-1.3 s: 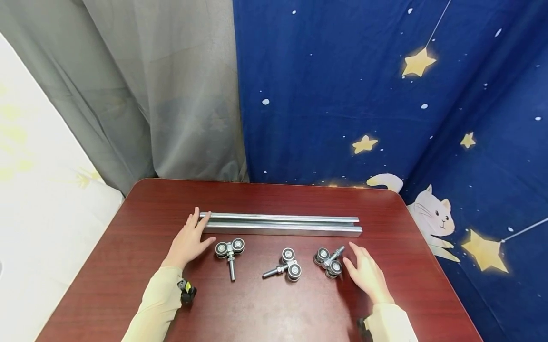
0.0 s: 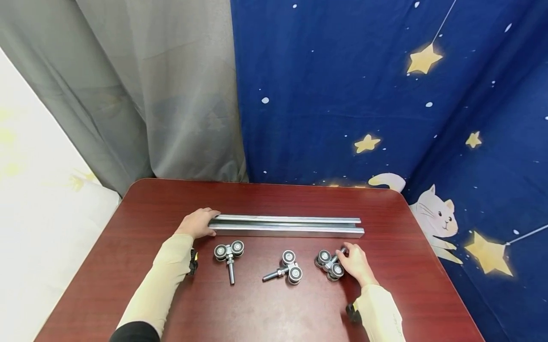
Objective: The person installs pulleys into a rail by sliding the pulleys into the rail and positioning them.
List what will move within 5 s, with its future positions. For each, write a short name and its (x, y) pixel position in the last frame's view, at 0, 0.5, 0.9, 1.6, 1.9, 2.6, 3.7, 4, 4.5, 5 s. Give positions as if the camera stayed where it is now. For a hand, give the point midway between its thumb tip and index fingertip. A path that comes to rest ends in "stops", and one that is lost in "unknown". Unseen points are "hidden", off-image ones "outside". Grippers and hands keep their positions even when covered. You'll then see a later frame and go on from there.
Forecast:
metal four-wheel pulley with bolt: (331, 264) (331, 264) (331, 264) (331, 264) (329, 265) (325, 271) (319, 272) (320, 273) (322, 270) (326, 268)
right hand: (337, 248) (338, 250) (339, 249) (339, 247) (339, 245) (332, 252) (321, 263) (321, 263) (325, 262) (330, 260)

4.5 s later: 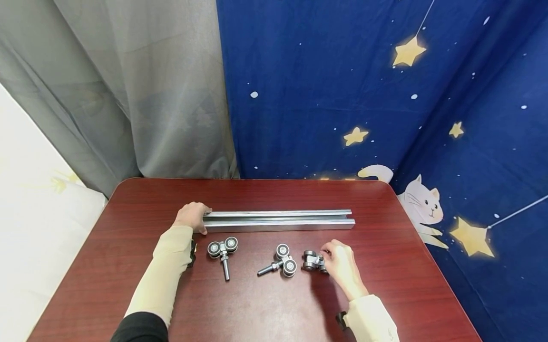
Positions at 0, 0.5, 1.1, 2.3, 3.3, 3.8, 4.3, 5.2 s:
metal four-wheel pulley with bolt: (315, 261) (319, 260) (319, 260) (318, 260) (328, 254) (339, 250) (350, 245) (365, 236)
right hand: (318, 253) (323, 252) (323, 253) (322, 251) (330, 245) (342, 239) (354, 234) (369, 225)

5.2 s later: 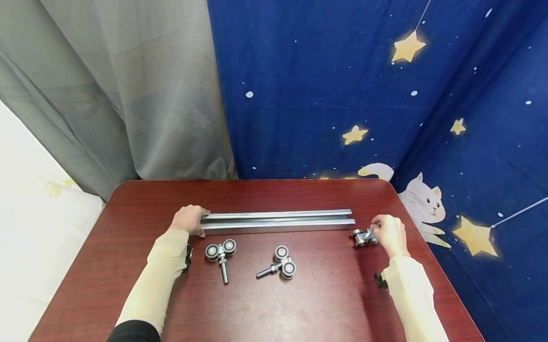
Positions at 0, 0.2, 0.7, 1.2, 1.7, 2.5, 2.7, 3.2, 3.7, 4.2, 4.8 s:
metal four-wheel pulley with bolt: (365, 237) (367, 235) (369, 227) (363, 218) (359, 218) (356, 218) (355, 218) (354, 218) (350, 217) (347, 216) (342, 217)
right hand: (369, 225) (371, 223) (373, 215) (367, 206) (360, 207) (357, 208) (357, 208) (357, 209) (351, 209) (348, 208) (343, 208)

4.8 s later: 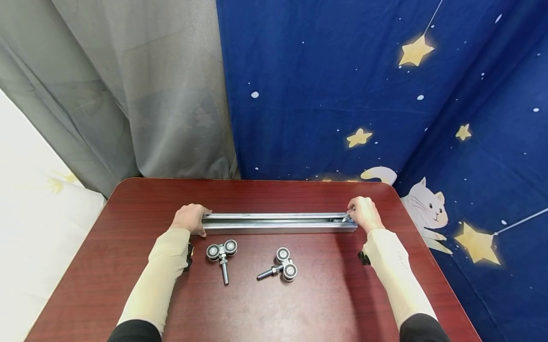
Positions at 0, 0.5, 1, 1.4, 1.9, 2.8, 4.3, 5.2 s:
metal four-wheel pulley with bolt: (344, 219) (340, 219) (336, 219) (333, 220) (335, 219) stops
left hand: (202, 224) (202, 224) (202, 224) (202, 224) (202, 224) (201, 225) (339, 215) (333, 213)
right hand: (346, 211) (340, 211) (336, 212) (334, 212) (337, 218) (339, 223) stops

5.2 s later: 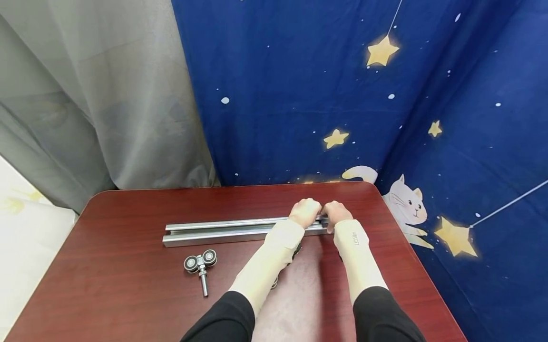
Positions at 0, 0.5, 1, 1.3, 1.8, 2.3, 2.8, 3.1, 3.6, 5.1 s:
metal four-wheel pulley with bolt: (318, 220) (310, 222) (301, 223) (294, 223) (284, 224) (276, 224) (266, 225) (260, 225) (246, 226) (215, 227)
left hand: (312, 215) (305, 217) (296, 217) (287, 219) (277, 221) (269, 221) (259, 221) (252, 221) (238, 222) (207, 224)

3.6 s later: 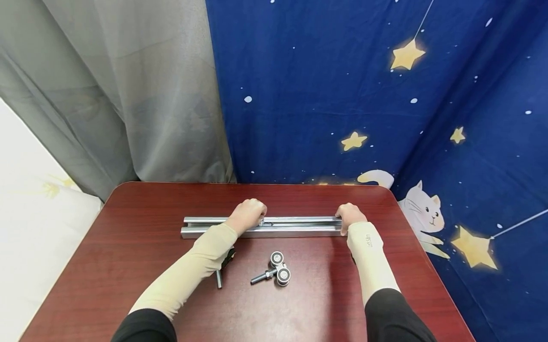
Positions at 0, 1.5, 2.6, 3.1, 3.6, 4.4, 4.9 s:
metal four-wheel pulley with bolt: (261, 223) (231, 223) (215, 221) (201, 222) (194, 221) stops
left hand: (254, 218) (224, 218) (207, 217) (193, 217) (186, 216) stops

